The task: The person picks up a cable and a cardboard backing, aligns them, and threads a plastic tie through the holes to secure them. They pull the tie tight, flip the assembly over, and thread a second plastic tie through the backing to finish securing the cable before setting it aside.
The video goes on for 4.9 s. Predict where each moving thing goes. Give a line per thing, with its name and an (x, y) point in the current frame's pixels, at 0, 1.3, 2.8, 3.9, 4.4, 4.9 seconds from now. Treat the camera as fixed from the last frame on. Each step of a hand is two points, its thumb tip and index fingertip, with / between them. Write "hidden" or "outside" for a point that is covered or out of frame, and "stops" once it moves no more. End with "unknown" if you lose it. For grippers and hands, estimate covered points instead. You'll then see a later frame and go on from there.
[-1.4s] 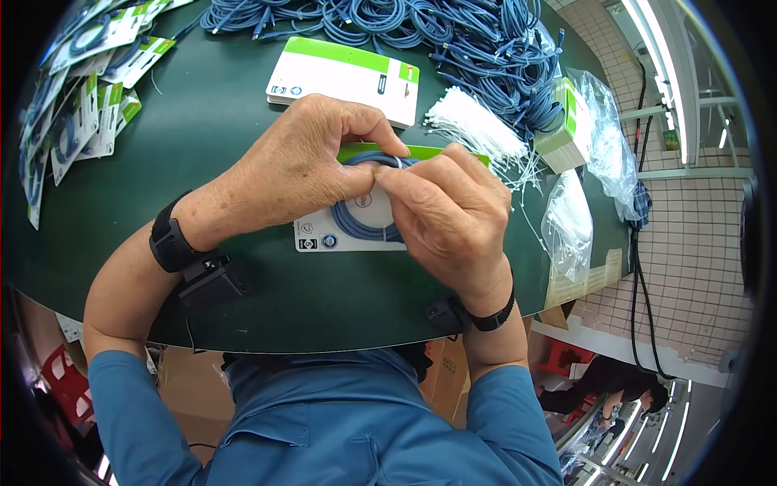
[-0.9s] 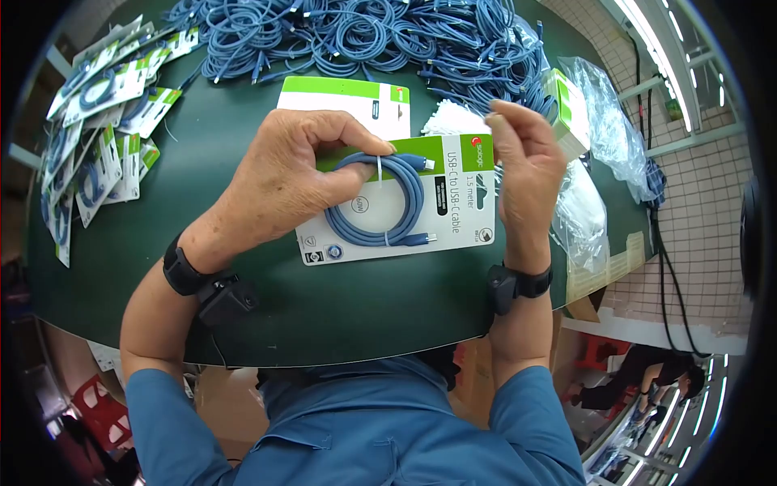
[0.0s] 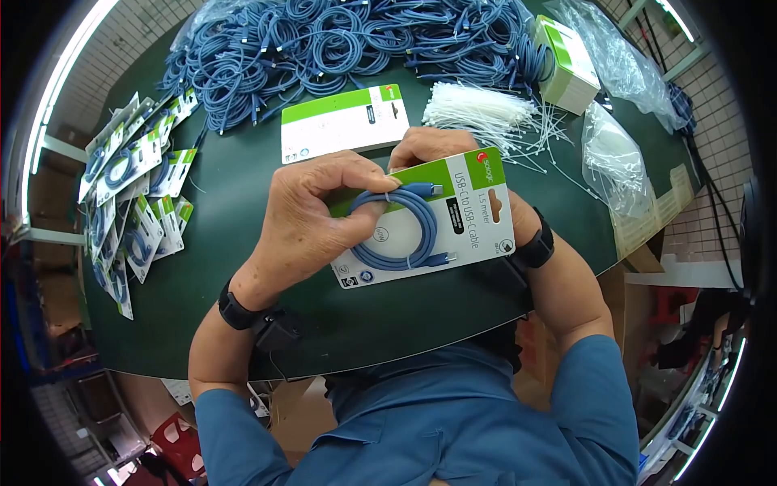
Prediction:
green and white card with coiled blue cable: (419, 219) (390, 173) (364, 164) (331, 121) (341, 128) (321, 124)
left hand: (364, 210)/(390, 185) (358, 184)/(370, 151) (323, 137)/(263, 71) (311, 132)/(304, 103) (325, 139)/(317, 110) (324, 152)/(307, 120)
right hand: (400, 195)/(393, 174) (431, 112)/(427, 113) (400, 182)/(403, 152) (458, 136)/(458, 125) (432, 132)/(436, 124) (436, 107)/(443, 95)

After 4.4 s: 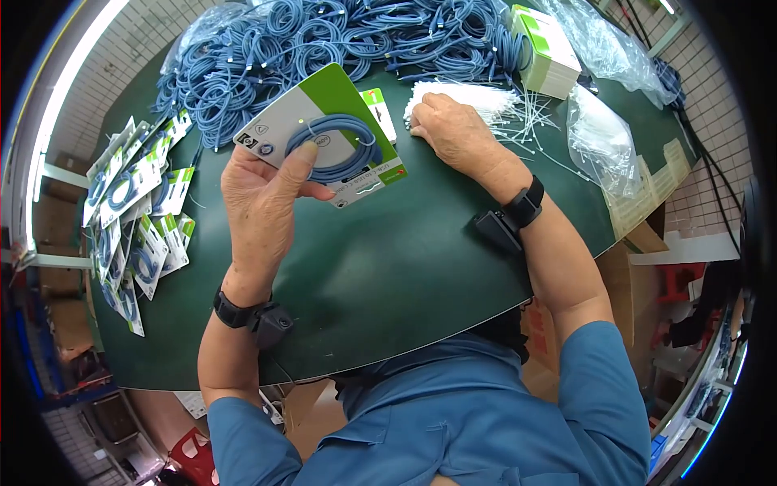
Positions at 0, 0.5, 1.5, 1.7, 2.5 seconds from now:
green and white card with coiled blue cable: (322, 136) (301, 134) (326, 143) (321, 145) (320, 149)
white plastic zip tie: hidden hidden (415, 78) (436, 94) (404, 184)
left hand: (308, 147)/(299, 121) (305, 159)/(289, 131) (337, 167)/(325, 135) (341, 172)/(322, 149) (345, 180)/(320, 172)
right hand: (416, 131)/(419, 123) (415, 106)/(421, 94) (439, 80)/(437, 73) (444, 95)/(438, 86) (402, 192)/(409, 166)

